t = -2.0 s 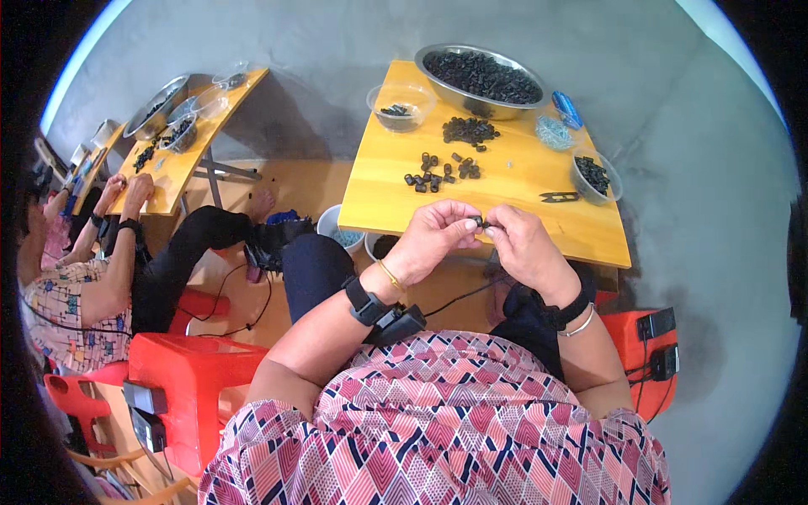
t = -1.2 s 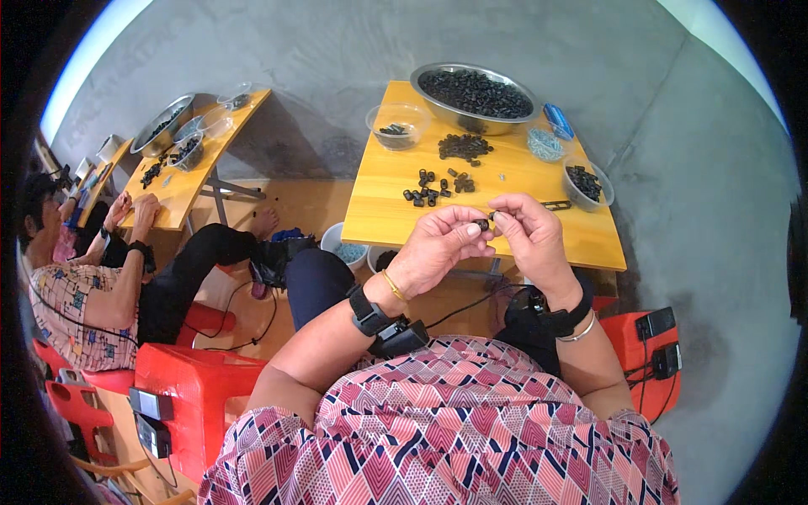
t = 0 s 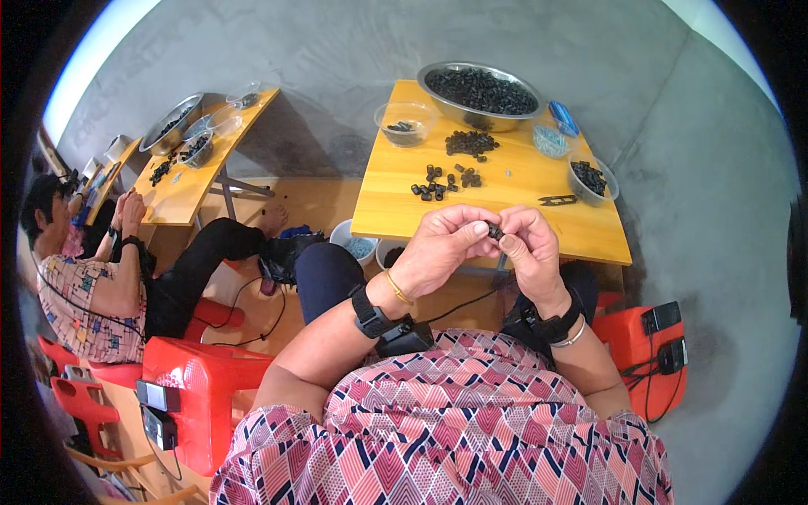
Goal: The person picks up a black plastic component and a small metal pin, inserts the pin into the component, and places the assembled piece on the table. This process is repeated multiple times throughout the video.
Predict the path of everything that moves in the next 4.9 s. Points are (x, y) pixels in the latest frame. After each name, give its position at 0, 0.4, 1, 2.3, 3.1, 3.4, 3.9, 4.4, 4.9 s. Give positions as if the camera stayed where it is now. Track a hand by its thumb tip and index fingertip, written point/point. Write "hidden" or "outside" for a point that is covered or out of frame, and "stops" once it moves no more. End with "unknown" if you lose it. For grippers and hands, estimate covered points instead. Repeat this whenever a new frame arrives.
black plastic housing: (492, 230) (498, 234) (506, 235) (515, 242) (490, 213) (492, 217) hidden hidden hidden
left hand: (484, 226)/(496, 220) (490, 230)/(503, 222) (497, 229)/(499, 197) (504, 230)/(512, 240) (478, 206)/(483, 214) (479, 211)/(486, 220) (479, 215)/(486, 215) (473, 216)/(483, 217) (467, 204)/(477, 204)
right hand: (503, 237)/(508, 233) (502, 247)/(513, 243) (508, 248)/(503, 215) (509, 251)/(508, 225) (494, 220)/(497, 209) (501, 220)/(501, 215) (594, 168)/(597, 163) (481, 175)/(477, 170) (488, 185)/(487, 179)

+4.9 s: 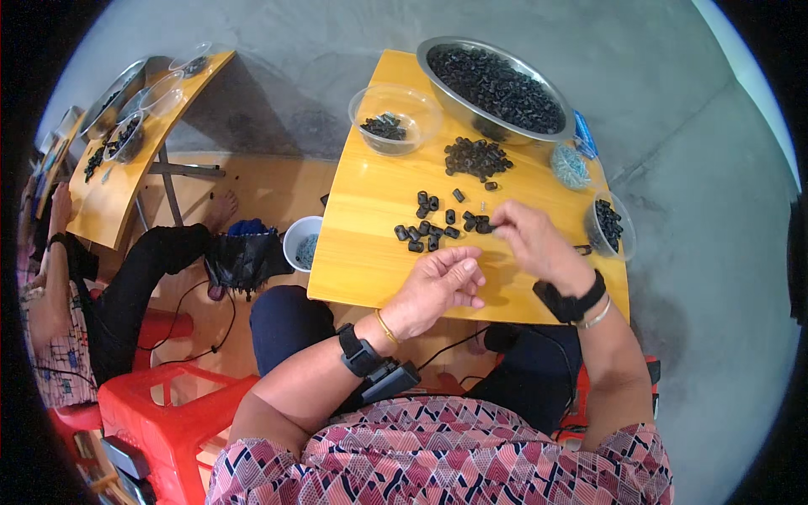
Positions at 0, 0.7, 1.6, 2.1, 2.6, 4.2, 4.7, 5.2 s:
black plastic housing: (487, 229) (475, 277) (472, 260) (475, 261) stops
right hand: (499, 233)/(500, 224) (485, 208)/(481, 201) (495, 257)/(484, 254) (496, 256)/(493, 252) (492, 257)/(491, 248) (484, 266)/(487, 262) (502, 236)/(500, 236) (484, 182)/(486, 173)

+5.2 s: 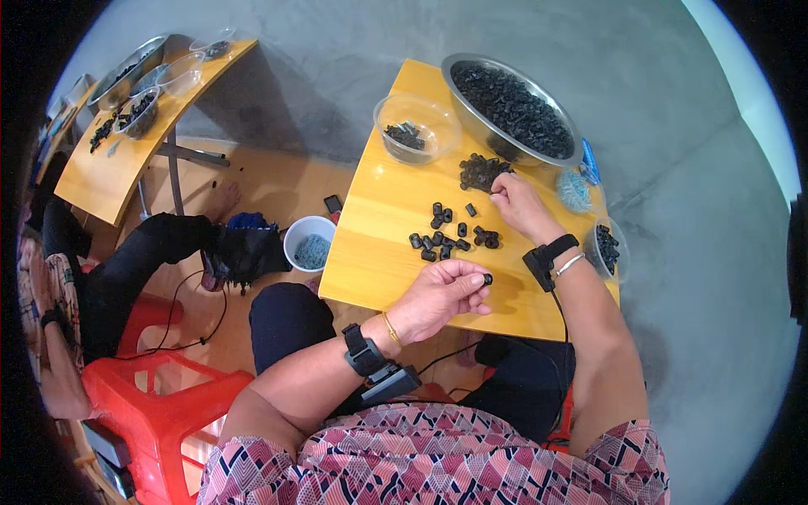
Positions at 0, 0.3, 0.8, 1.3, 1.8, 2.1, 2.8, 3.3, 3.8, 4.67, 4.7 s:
black plastic housing: (487, 279) (485, 275) (480, 272) (484, 273) (483, 277) (484, 281) (486, 278) (486, 283) (482, 276) (506, 261) (520, 255)
small black plastic cap: hidden hidden (513, 215) (491, 273) (488, 280) (488, 284) (491, 286) (493, 287) (488, 278) hidden hidden
left hand: (477, 276)/(487, 274) (475, 274)/(485, 273) (473, 270)/(482, 269) (472, 267)/(483, 266) (473, 268)/(485, 269) (478, 271)/(489, 266) (478, 276)/(485, 253) (475, 265)/(481, 284) (474, 263)/(475, 277) (467, 267)/(478, 276) (462, 267)/(477, 274)
right hand: (495, 199)/(498, 191) (496, 198)/(496, 194) (517, 214)/(511, 212) (501, 271)/(499, 271) (495, 278)/(495, 277) (489, 285)/(489, 276) (479, 291)/(477, 272) (484, 296)/(486, 271) (476, 285)/(478, 262) (516, 273)/(514, 263) (524, 269)/(522, 259)

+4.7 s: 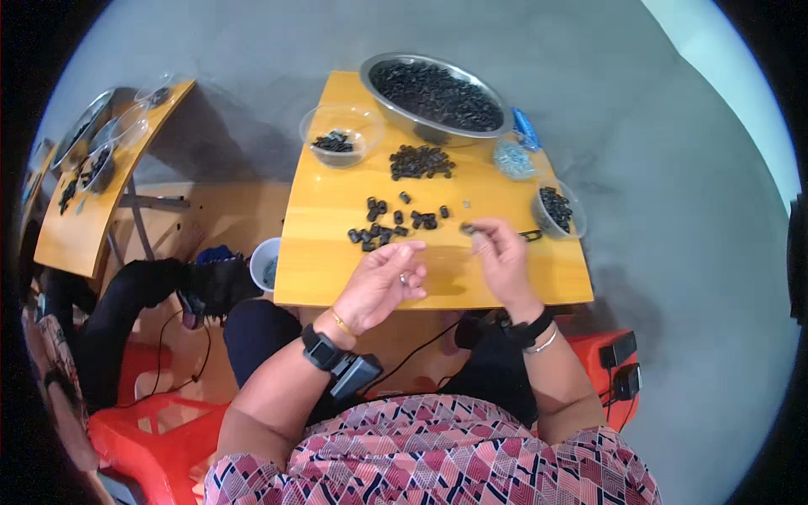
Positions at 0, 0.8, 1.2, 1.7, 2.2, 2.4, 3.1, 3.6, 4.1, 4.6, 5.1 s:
black plastic housing: hidden hidden hidden hidden (449, 207) (450, 225) (439, 262) (432, 256) (426, 251) stops
left hand: (408, 248)/(425, 253) (420, 254)/(436, 254) (422, 255)/(439, 256) (425, 255)/(442, 254) (421, 252)/(437, 249) (420, 250)/(434, 245) (429, 259)/(435, 260) (424, 251)/(431, 255) (417, 245)/(424, 252) stops
right hand: (474, 241)/(470, 232) (459, 178)/(458, 175) (441, 179)/(443, 175) (431, 182)/(432, 173) (452, 205)/(445, 205) (455, 225)/(447, 221) (452, 261)/(441, 248) (475, 204)/(476, 196) (491, 210)/(494, 199) (469, 211)/(469, 200) (506, 168)/(508, 163)

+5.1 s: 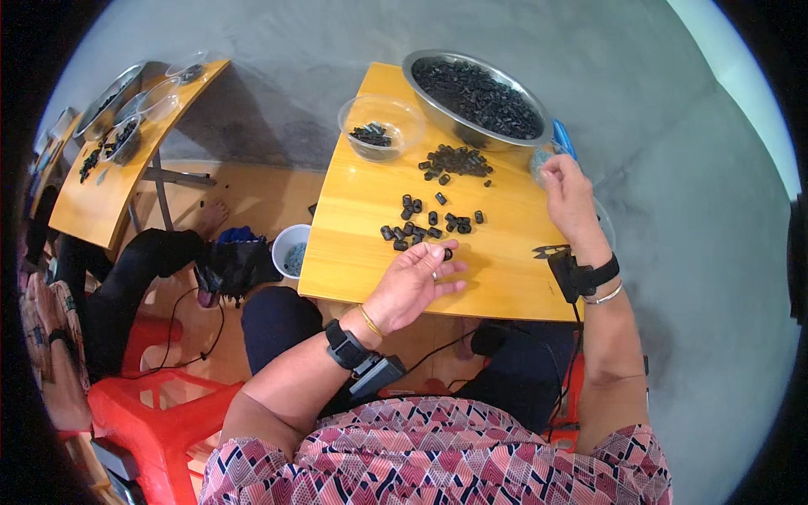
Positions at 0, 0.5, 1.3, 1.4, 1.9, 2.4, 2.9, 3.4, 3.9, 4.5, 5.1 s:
black plastic housing: (447, 254) (446, 252) (442, 250) (442, 249) (442, 249) (447, 254) (450, 261) (456, 259) (456, 260) (461, 263) (464, 271)
small bluish metal pin: (496, 217) (496, 217) (496, 217) (496, 217) (495, 221) (495, 225) (494, 229) (473, 257) (453, 271) (454, 267) (449, 258)
left hand: (437, 250)/(446, 255) (436, 247)/(447, 252) (431, 245)/(444, 246) (434, 244)/(446, 245) (432, 245)/(444, 246) (435, 249)/(445, 253) (439, 256)/(450, 258) (446, 258)/(459, 254) (448, 260)/(458, 256) (449, 262)/(461, 256) (455, 269)/(464, 265)
right hand: (536, 178)/(538, 174) (512, 239)/(512, 230) (559, 178)/(560, 171) (526, 225)/(524, 216) (515, 249)/(514, 242) (481, 235)/(480, 223) (491, 235)/(488, 229) (485, 258)/(480, 255) (483, 265)/(476, 262) (478, 264)/(476, 262) (474, 276)/(476, 270)

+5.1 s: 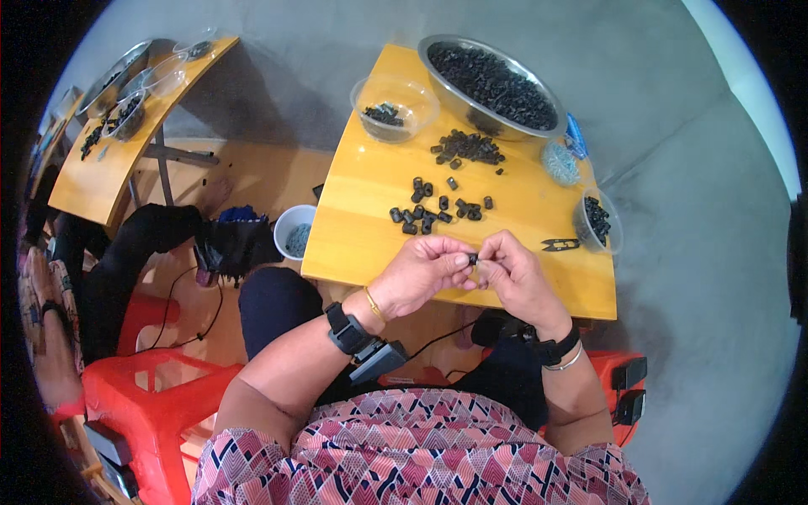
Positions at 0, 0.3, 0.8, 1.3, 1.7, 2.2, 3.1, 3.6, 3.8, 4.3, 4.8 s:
black plastic housing: (472, 259) (465, 256) (461, 252) (463, 255) (465, 256) (451, 227) (488, 328) (495, 341) (499, 345) (500, 348) (507, 347)
small bluish metal pin: (474, 251) (470, 252) (464, 253) (465, 257) (467, 258) (452, 227) hidden hidden hidden hidden hidden
small black plastic cap: (499, 172) (499, 172) (499, 172) (497, 169) hidden hidden (556, 382) (542, 399) (533, 399) (527, 400) (541, 394)
left hand: (463, 256)/(473, 253) (460, 256)/(469, 253) (447, 250)/(461, 247) (451, 252)/(466, 249) (453, 252)/(467, 250) (439, 225)/(459, 225) (472, 326)/(487, 323) (481, 336)/(495, 329) (484, 340)/(497, 333) (491, 334)/(502, 332) (500, 331)/(510, 329)
right hand: (482, 265)/(484, 259) (470, 262)/(472, 257) (533, 206)/(535, 201) (506, 174)/(506, 168) (538, 178)/(538, 184) (522, 273)/(512, 274) (532, 339)/(523, 332) (523, 349)/(523, 339) (514, 349)/(517, 339) (512, 357)/(519, 354) (521, 353)/(532, 351)

